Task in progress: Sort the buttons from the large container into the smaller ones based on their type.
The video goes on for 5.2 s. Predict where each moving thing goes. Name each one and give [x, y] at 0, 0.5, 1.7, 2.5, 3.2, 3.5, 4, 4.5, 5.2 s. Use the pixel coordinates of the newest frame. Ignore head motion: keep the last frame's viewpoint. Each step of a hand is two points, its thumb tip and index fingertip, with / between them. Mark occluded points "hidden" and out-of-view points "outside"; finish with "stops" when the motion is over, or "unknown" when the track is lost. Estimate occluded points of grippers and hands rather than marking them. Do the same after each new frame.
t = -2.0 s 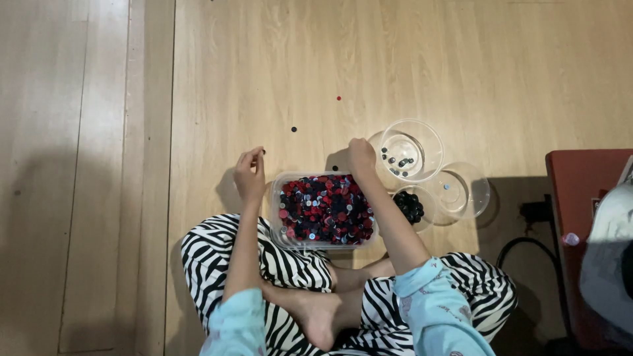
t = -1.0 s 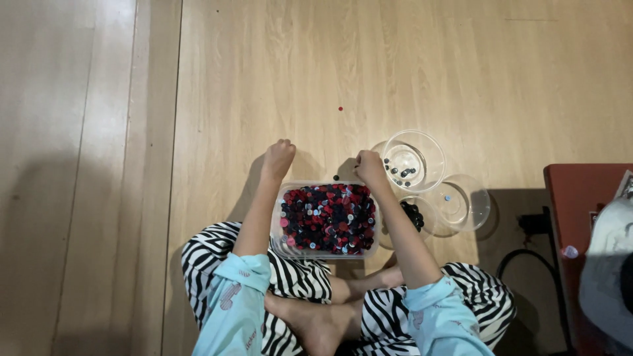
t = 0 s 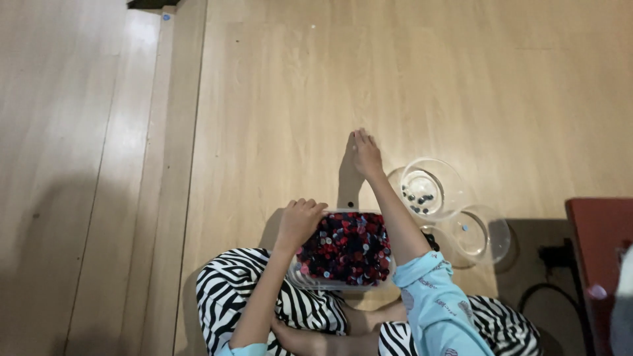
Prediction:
small red button: [353, 152] [354, 172] hidden hidden hidden hidden hidden hidden hidden
left hand: [326, 213]/[324, 208] [323, 209]/[322, 203] [333, 253]/[321, 237] [339, 242]/[333, 232] [321, 228]/[320, 221] [305, 249]/[309, 224] [310, 247]/[318, 228] [290, 244]/[294, 227] [295, 243]/[303, 230]
right hand: [356, 146]/[356, 131] [357, 171]/[353, 167] [371, 255]/[370, 239] [376, 256]/[372, 241] [377, 257]/[371, 245] [359, 254]/[368, 235] [308, 275]/[304, 250] [395, 253]/[393, 238] [327, 273]/[310, 246]

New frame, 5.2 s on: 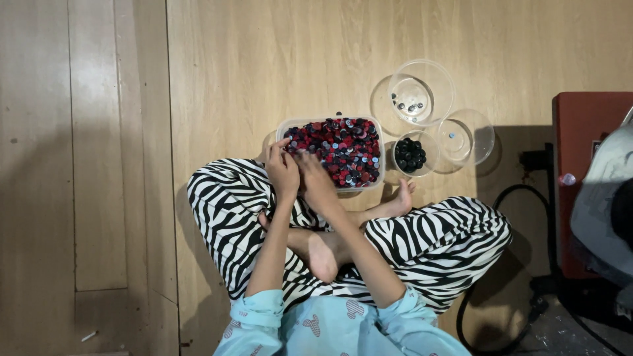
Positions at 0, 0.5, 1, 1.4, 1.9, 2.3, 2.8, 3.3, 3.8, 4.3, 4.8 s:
left hand: [283, 155]/[290, 141] [285, 157]/[293, 148] [285, 157]/[294, 148] [283, 157]/[295, 149] [282, 157]/[292, 146] [282, 156]/[291, 146] [292, 155]/[297, 149] [321, 167]/[313, 145] [302, 153]/[303, 150] [314, 154]/[308, 155] [318, 155]/[307, 158]
right hand: [316, 186]/[298, 160] [352, 153]/[348, 141] [304, 175]/[307, 153] [341, 173]/[340, 161] [338, 175]/[346, 153] [332, 156]/[330, 144] [372, 164]/[363, 153] [360, 173]/[350, 174] [360, 164]/[350, 151] [324, 163]/[323, 152] [323, 162]/[327, 161]

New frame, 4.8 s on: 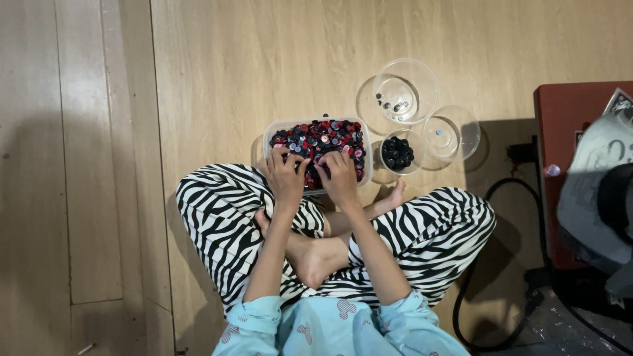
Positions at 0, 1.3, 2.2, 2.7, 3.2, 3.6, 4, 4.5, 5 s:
left hand: [310, 159]/[299, 163] [320, 153]/[317, 155] [315, 157]/[312, 159] [318, 155]/[315, 157] [319, 156]/[317, 159] [319, 157]/[316, 157] [313, 159]/[320, 155] [320, 158]/[318, 155] [323, 154]/[316, 155]
right hand: [315, 166]/[319, 165] outside outside/[430, 351] unknown

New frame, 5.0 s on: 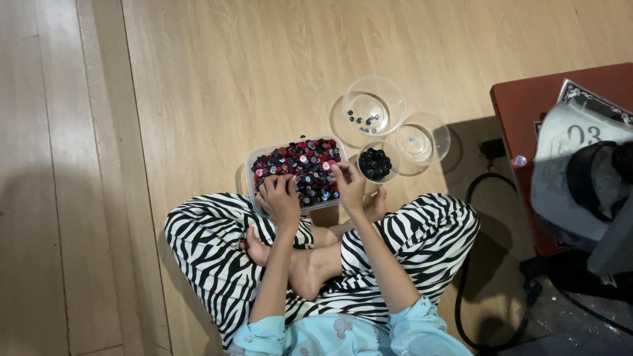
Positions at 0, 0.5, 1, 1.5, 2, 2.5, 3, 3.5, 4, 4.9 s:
pink button: hidden [310, 180] [310, 177] [369, 162] [418, 149] [409, 164] [392, 148] [379, 164] stops
left hand: [295, 178]/[288, 180] [312, 179]/[307, 177] [312, 178]/[306, 179] [305, 176]/[303, 173] [299, 176]/[301, 173] [298, 177]/[301, 173] [298, 178]/[301, 174] [296, 178]/[300, 174] [306, 181]/[302, 176] [298, 180]/[296, 174]
right hand: [333, 165]/[334, 164] [316, 177]/[319, 176] [315, 181]/[310, 177] [332, 169]/[329, 169] [422, 151]/[420, 151] [415, 164]/[412, 163] [395, 150]/[395, 149] [393, 157]/[389, 152] [327, 175]/[328, 166] [333, 167]/[334, 165]

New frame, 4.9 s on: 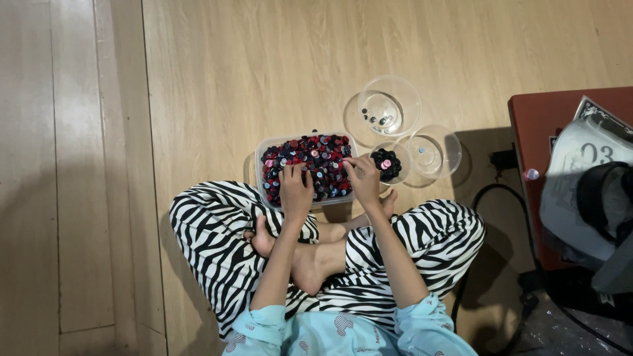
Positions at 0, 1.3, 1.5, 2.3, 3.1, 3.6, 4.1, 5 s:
pink button: [347, 160] [390, 168] stops
left hand: [306, 173]/[305, 167] [300, 165]/[301, 162] [303, 165]/[301, 165] [328, 184]/[321, 162] [286, 176]/[280, 170] [285, 174]/[271, 164] [299, 173]/[293, 175] [296, 172]/[294, 163]
right hand: [342, 163]/[343, 161] [344, 166]/[339, 162] [359, 162]/[358, 155] [344, 170]/[348, 166] [346, 162]/[346, 168] [380, 156]/[391, 153] [318, 177]/[315, 168] [380, 158]/[379, 169]

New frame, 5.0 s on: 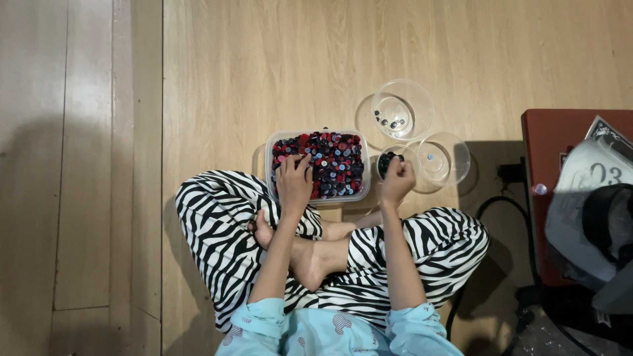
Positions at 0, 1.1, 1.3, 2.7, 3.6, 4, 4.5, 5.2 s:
left hand: [310, 167]/[309, 158] [308, 173]/[312, 154] [308, 172]/[311, 158] [306, 169]/[301, 150] [304, 170]/[300, 150] [305, 171]/[300, 151] [333, 179]/[329, 166] [303, 171]/[303, 164]
right hand: [394, 160]/[391, 171] [361, 160]/[366, 170] [349, 165]/[358, 172] [334, 165]/[333, 158] [341, 160]/[342, 159] [340, 164]/[348, 149] [334, 170]/[333, 164] [348, 168]/[352, 168]

